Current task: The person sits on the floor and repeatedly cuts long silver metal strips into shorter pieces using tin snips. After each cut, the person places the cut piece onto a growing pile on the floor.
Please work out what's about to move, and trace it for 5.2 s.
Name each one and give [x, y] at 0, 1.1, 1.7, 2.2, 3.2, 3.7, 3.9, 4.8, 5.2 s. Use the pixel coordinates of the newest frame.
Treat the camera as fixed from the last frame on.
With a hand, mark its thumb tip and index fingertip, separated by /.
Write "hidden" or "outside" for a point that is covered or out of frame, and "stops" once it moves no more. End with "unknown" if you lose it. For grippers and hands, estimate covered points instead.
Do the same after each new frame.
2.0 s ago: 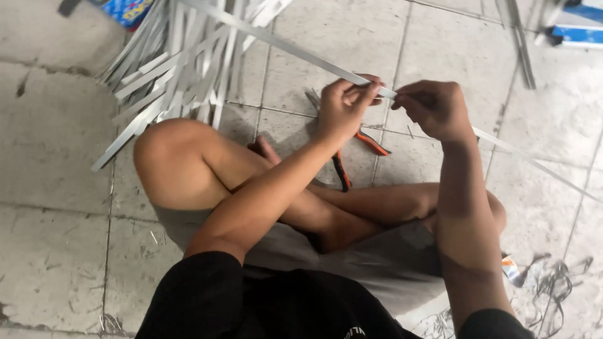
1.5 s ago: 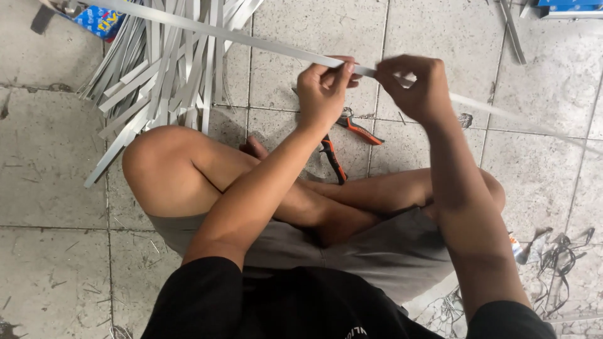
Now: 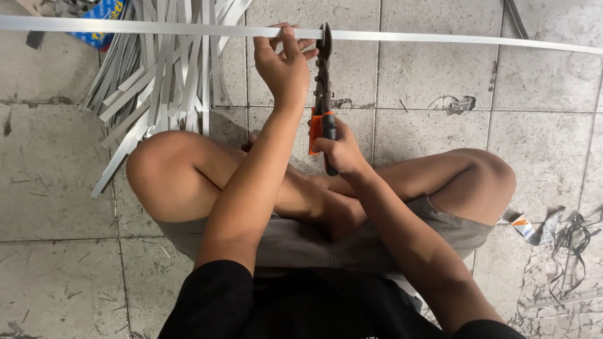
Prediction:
tin snips with orange and black handles: [323, 99] [324, 92] [337, 104] [327, 113] [326, 119] stops
long silver metal strip: [316, 34] [308, 34] [456, 34] [456, 34] [397, 47] [364, 80] [374, 77] [387, 75] [381, 84]
short silver metal strip: [160, 27] [163, 28] [138, 15] [142, 9] [219, 39] [207, 47] [215, 47] [253, 41] [246, 28]
left hand: [288, 30]/[287, 29] [290, 31]/[289, 30] [264, 10]/[262, 6] [146, 84]/[143, 78] [324, 65]/[326, 62] [303, 63]/[305, 62] [310, 64]/[313, 65] [257, 35]/[239, 28] outside
right hand: [317, 147]/[318, 137] [316, 141]/[314, 124] [323, 135]/[324, 129] [334, 149]/[351, 101] [408, 50]/[403, 57] [364, 78]/[364, 78] [379, 75]/[377, 79] [378, 76]/[382, 74] [393, 90]/[382, 82]

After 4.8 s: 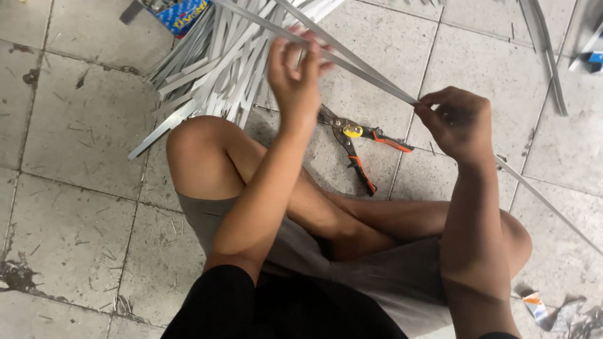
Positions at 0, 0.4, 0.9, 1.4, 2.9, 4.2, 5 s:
long silver metal strip: [424, 106] [417, 111] [410, 115] [409, 114] [430, 105] [415, 96] [419, 95]
short silver metal strip: [311, 50] [309, 38] [307, 50] [311, 52] [329, 50] [324, 45] [327, 44]
left hand: [317, 44]/[303, 35] outside outside outside outside outside outside
right hand: [416, 106]/[420, 105] [427, 122]/[418, 112] [424, 128]/[415, 117] [424, 125]/[413, 116] [442, 118]/[439, 111] [444, 118]/[440, 108] [448, 115]/[442, 112]

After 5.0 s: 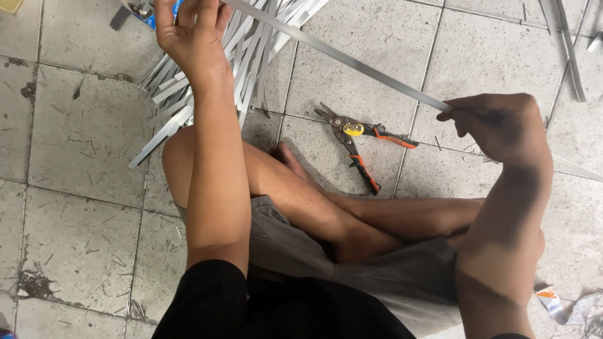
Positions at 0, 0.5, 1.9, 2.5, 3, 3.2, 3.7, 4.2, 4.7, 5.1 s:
tin snips with orange and black handles: [356, 137] [356, 137] [361, 137] [370, 135] [364, 118] [364, 117] [363, 118] [371, 133] [359, 142] [359, 142]
long silver metal strip: [419, 96] [412, 96] [363, 64] [370, 60] [373, 62] [368, 62] [366, 64] [508, 90] [508, 90] [475, 80]
short silver metal strip: [318, 44] [321, 45] [216, 46] [223, 34] [230, 33] [229, 34] [231, 31] [256, 6] [229, 11] outside
left hand: outside [262, 10]/outside [351, 65]/[346, 62] [343, 59]/[339, 54] [341, 56]/[338, 52] [342, 56]/[338, 53] [342, 56]/[338, 54] [236, 61]/[227, 62] [201, 72]/[198, 72] [261, 38]/[260, 29]
right hand: [452, 113]/[446, 110] [445, 110]/[440, 102] [349, 178]/[384, 118] [362, 176]/[358, 158] [354, 161]/[361, 159] [352, 160]/[358, 160] [351, 153]/[355, 154] [365, 161]/[389, 137] [471, 106]/[494, 73] [477, 79]/[476, 82]

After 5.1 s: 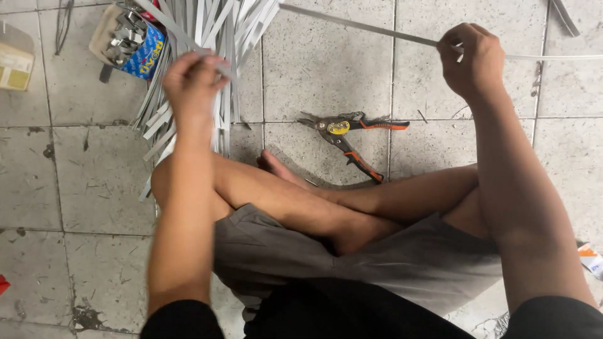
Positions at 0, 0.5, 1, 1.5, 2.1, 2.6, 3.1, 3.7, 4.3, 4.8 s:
long silver metal strip: [443, 45] [382, 86] [367, 88] [345, 80] [338, 83] [344, 86] [348, 85] [351, 81] [352, 76] [345, 74]
short silver metal strip: [179, 33] [194, 75] [242, 59] [226, 64] [239, 65] [247, 68] [251, 68] [258, 66] [255, 63] [255, 62]
left hand: [214, 60]/[210, 54] [309, 79]/[312, 83] [317, 81]/[319, 87] [296, 76]/[294, 79] [158, 52]/[110, 48] [168, 53]/[132, 48] [171, 53]/[134, 47] [167, 53]/[134, 55] [165, 52]/[131, 50] [166, 52]/[131, 47]
right hand: [445, 43]/[445, 47] [367, 85]/[371, 87] [365, 90]/[368, 94] [356, 83]/[355, 84] [384, 92]/[357, 83] [383, 92]/[358, 84] [384, 93]/[360, 84] [384, 85]/[383, 84] [394, 78]/[388, 76] [396, 75]/[390, 75]

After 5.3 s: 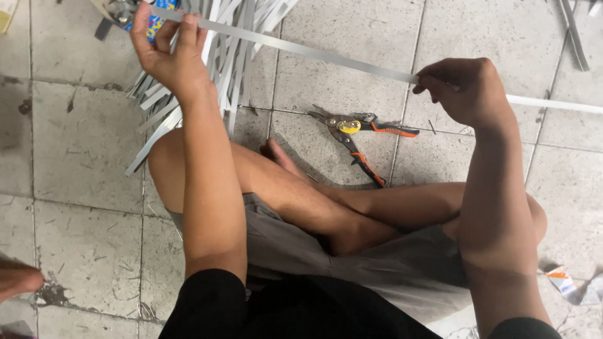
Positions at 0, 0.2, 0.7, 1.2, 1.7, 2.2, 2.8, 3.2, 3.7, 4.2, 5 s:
tin snips with orange and black handles: [353, 133] [353, 133] [353, 133] [353, 133] [353, 133] [368, 129] [357, 109] [353, 105] [351, 105] [362, 108] [349, 128]
long silver metal strip: [382, 72] [388, 73] [388, 79] [372, 83] [356, 74] [347, 59] [363, 50] [357, 51] [352, 50] [472, 68] [472, 68]
short silver metal strip: [283, 44] [285, 45] [269, 53] [252, 60] [222, 63] [194, 37] [225, 27] [222, 29] [223, 31] [208, 26] [203, 23]
left hand: [189, 19]/[148, 7] [189, 18]/[147, 6] [333, 68]/[325, 68] [366, 82]/[363, 76] [346, 74]/[344, 68] [329, 55]/[326, 52] [329, 41]/[328, 38] [329, 43]/[328, 40] [331, 44]/[329, 40] [326, 42]/[324, 40] [195, 87]/[193, 74]
right hand: [422, 79]/[418, 82] [423, 81]/[418, 84] [415, 79]/[407, 77] [398, 85]/[389, 82] [386, 105]/[385, 93] [377, 154]/[381, 134] [350, 150]/[342, 133] [345, 149]/[353, 146] [344, 146]/[351, 144] [339, 138]/[344, 141] [394, 113]/[432, 72]

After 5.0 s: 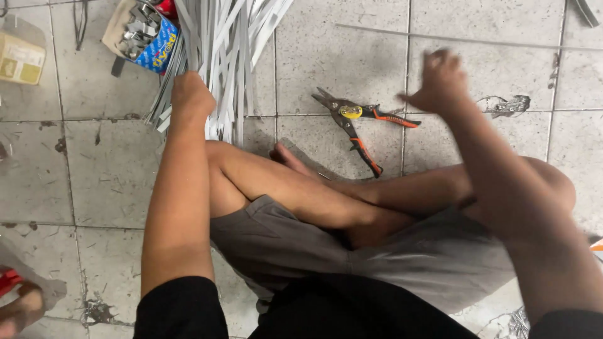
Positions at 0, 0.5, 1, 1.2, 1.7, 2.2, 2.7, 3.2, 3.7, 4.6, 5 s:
long silver metal strip: [471, 41] [462, 47] [372, 81] [367, 73] [366, 76] [339, 73] [321, 84] [319, 93] [318, 91] [333, 86] [338, 80]
short silver metal strip: [203, 42] [240, 34] [181, 67] [169, 67] [205, 62] [212, 69] [245, 65] [244, 70] [247, 71] [264, 72] [270, 71]
left hand: [202, 102]/[199, 91] [274, 59]/[274, 53] [305, 70]/[306, 76] [281, 64]/[284, 67] [324, 77]/[324, 79] [328, 78]/[328, 85] [182, 59]/[143, 60] [173, 60]/[111, 76] [169, 59]/[121, 66] [173, 60]/[130, 67] [175, 59]/[133, 63]
right hand: [395, 98]/[428, 51] [452, 41]/[450, 44] [366, 80]/[364, 79] [396, 74]/[391, 71] [370, 76]/[368, 75] [354, 73]/[360, 74] [378, 75]/[371, 75] [391, 82]/[375, 75] [393, 84]/[376, 75] [403, 89]/[393, 80] [406, 86]/[395, 78]

